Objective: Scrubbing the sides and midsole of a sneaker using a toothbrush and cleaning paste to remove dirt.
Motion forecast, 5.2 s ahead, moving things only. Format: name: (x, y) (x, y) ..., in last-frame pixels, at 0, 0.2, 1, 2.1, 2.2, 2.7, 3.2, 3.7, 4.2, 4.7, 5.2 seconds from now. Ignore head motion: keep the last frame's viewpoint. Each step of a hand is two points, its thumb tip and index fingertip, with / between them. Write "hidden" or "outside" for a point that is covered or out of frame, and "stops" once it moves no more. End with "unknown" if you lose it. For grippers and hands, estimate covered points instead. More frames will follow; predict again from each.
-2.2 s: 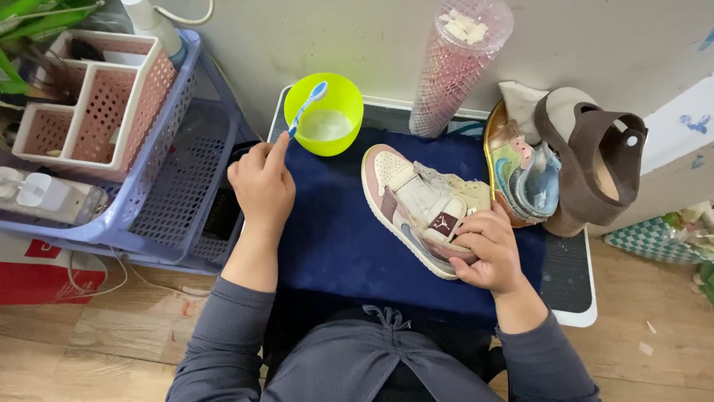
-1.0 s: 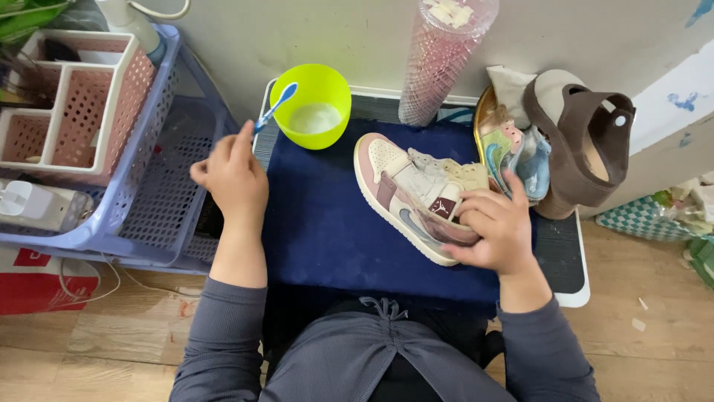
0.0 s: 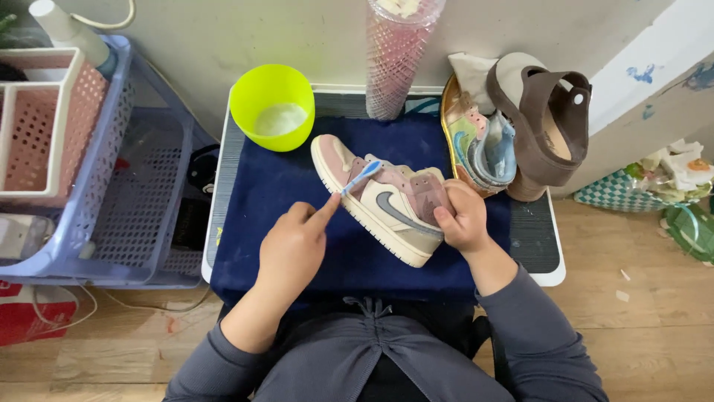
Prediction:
blue and white toothbrush: (356, 182) (391, 214) (359, 174) (368, 206) (349, 191) (369, 206) (385, 220) (349, 170) (347, 169) (372, 187) (272, 109)
pink and cream high-top sneaker: (383, 201) (393, 190) stops
left hand: (315, 224)/(337, 197) (343, 248)/(367, 228) (329, 220)/(346, 192) (331, 242)/(352, 219) (320, 232)/(337, 208) (331, 243)/(354, 221) (343, 255)/(366, 234) (324, 215)/(337, 189) (321, 212)/(333, 186) (345, 226)/(359, 208) (249, 116)/(248, 117)

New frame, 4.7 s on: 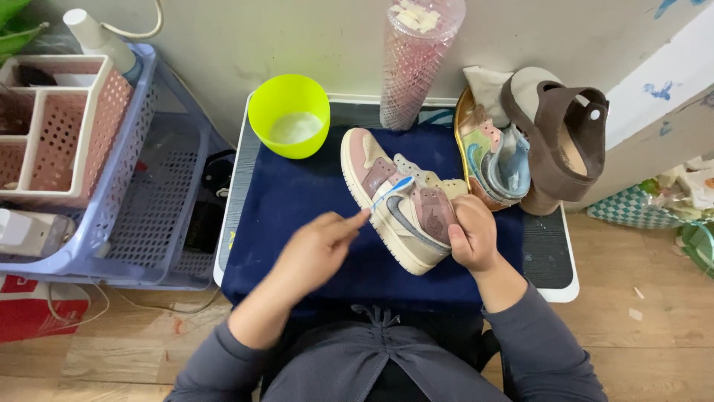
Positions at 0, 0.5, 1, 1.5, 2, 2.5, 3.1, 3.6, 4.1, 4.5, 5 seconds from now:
blue and white toothbrush: (386, 197) (289, 116) (264, 98) (358, 175) (383, 193) (387, 205) (384, 205) (382, 189) (412, 229) (361, 191) (376, 213)
left hand: (358, 235)/(372, 217) (266, 122)/(266, 124) (245, 129)/(243, 120) (330, 211)/(341, 192) (352, 226)/(366, 209) (358, 243)/(372, 224) (351, 243)/(369, 220) (349, 228)/(365, 207) (366, 255)/(387, 238) (328, 230)/(343, 208) (341, 248)/(357, 233)

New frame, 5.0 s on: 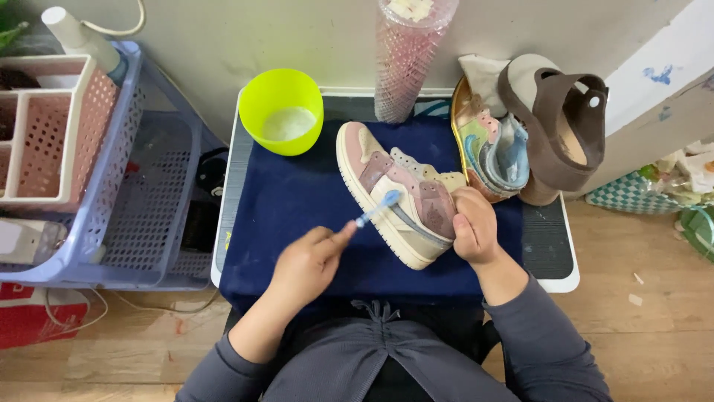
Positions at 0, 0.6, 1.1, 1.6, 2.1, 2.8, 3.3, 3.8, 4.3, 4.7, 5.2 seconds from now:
blue and white toothbrush: (375, 211) (373, 220) (351, 206) (375, 224) (385, 221) (363, 175) (390, 198) (345, 181) (362, 206) (335, 193) (338, 197)
left hand: (340, 248)/(355, 231) (332, 253)/(351, 236) (319, 242)/(335, 224) (333, 253)/(355, 236) (349, 252)/(366, 235) (338, 214)/(347, 198) (358, 240)/(372, 217) (314, 225)/(330, 199) (323, 243)/(341, 222) (302, 234)/(317, 214) (301, 237)/(317, 217)

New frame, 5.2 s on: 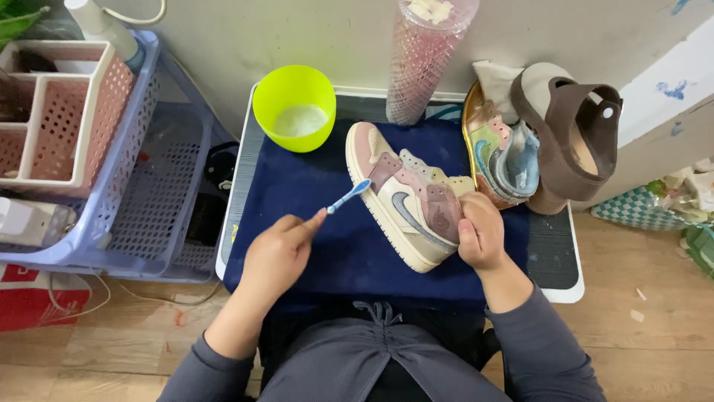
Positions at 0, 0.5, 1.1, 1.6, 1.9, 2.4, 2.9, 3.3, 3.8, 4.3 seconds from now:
blue and white toothbrush: (346, 198) (392, 239) (400, 230) (289, 117) (298, 108) (274, 106) (400, 226) (388, 215) (370, 214) (354, 199)
left hand: (307, 236)/(324, 217) (353, 264)/(371, 249) (361, 262)/(382, 242) (266, 118)/(265, 124) (274, 107)/(274, 114) (250, 140)/(254, 123) (363, 252)/(377, 240) (352, 245)/(368, 230) (332, 248)/(347, 233) (325, 234)/(335, 220)

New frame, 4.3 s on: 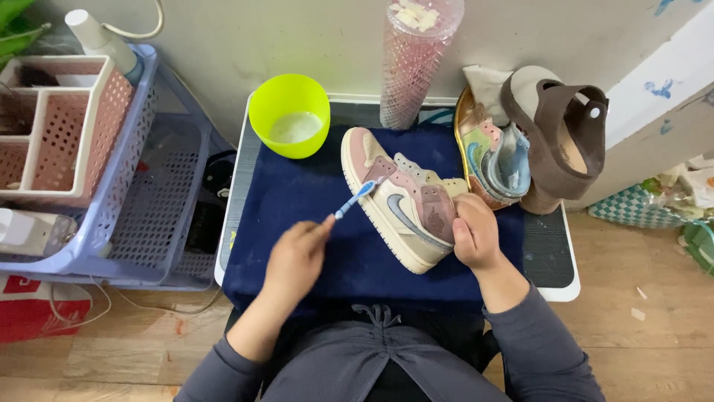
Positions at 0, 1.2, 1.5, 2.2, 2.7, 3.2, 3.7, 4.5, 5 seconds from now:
blue and white toothbrush: (351, 202) (383, 203) (383, 195) (357, 175) (363, 179) (403, 223) (385, 228) (357, 221) (371, 244)
left hand: (323, 237)/(333, 223) (352, 238)/(367, 223) (357, 230)/(368, 214) (332, 210)/(343, 193) (339, 216)/(348, 199) (368, 255)/(381, 239) (350, 257)/(364, 242) (323, 249)/(337, 237) (332, 266)/(349, 254)

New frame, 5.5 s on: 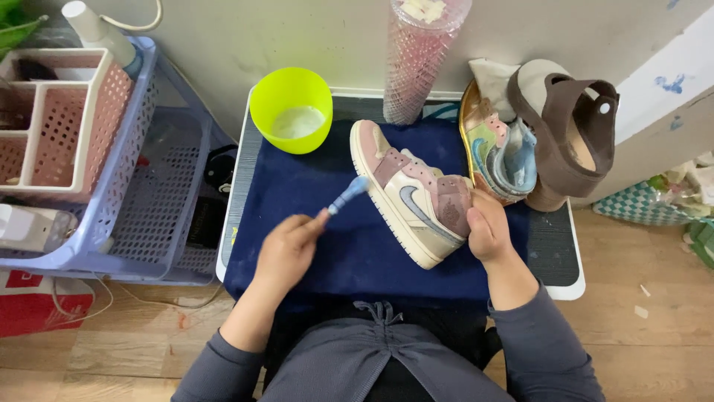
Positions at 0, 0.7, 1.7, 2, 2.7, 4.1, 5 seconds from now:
blue and white toothbrush: (344, 198) (279, 114) (334, 165) (363, 199) (348, 182) (351, 190) (335, 174)
left hand: (316, 232)/(329, 218) (248, 135)/(247, 139) (297, 202)/(316, 179) (328, 228)/(346, 212) (319, 215)/(335, 195) (319, 217)/(336, 201) (311, 208)/(324, 188)
right hand: (469, 203)/(457, 215) (424, 239)/(441, 230) (458, 204)/(462, 210) (461, 203)/(462, 208) (464, 201)/(465, 206) (466, 202)/(466, 204) (453, 214)/(457, 212)

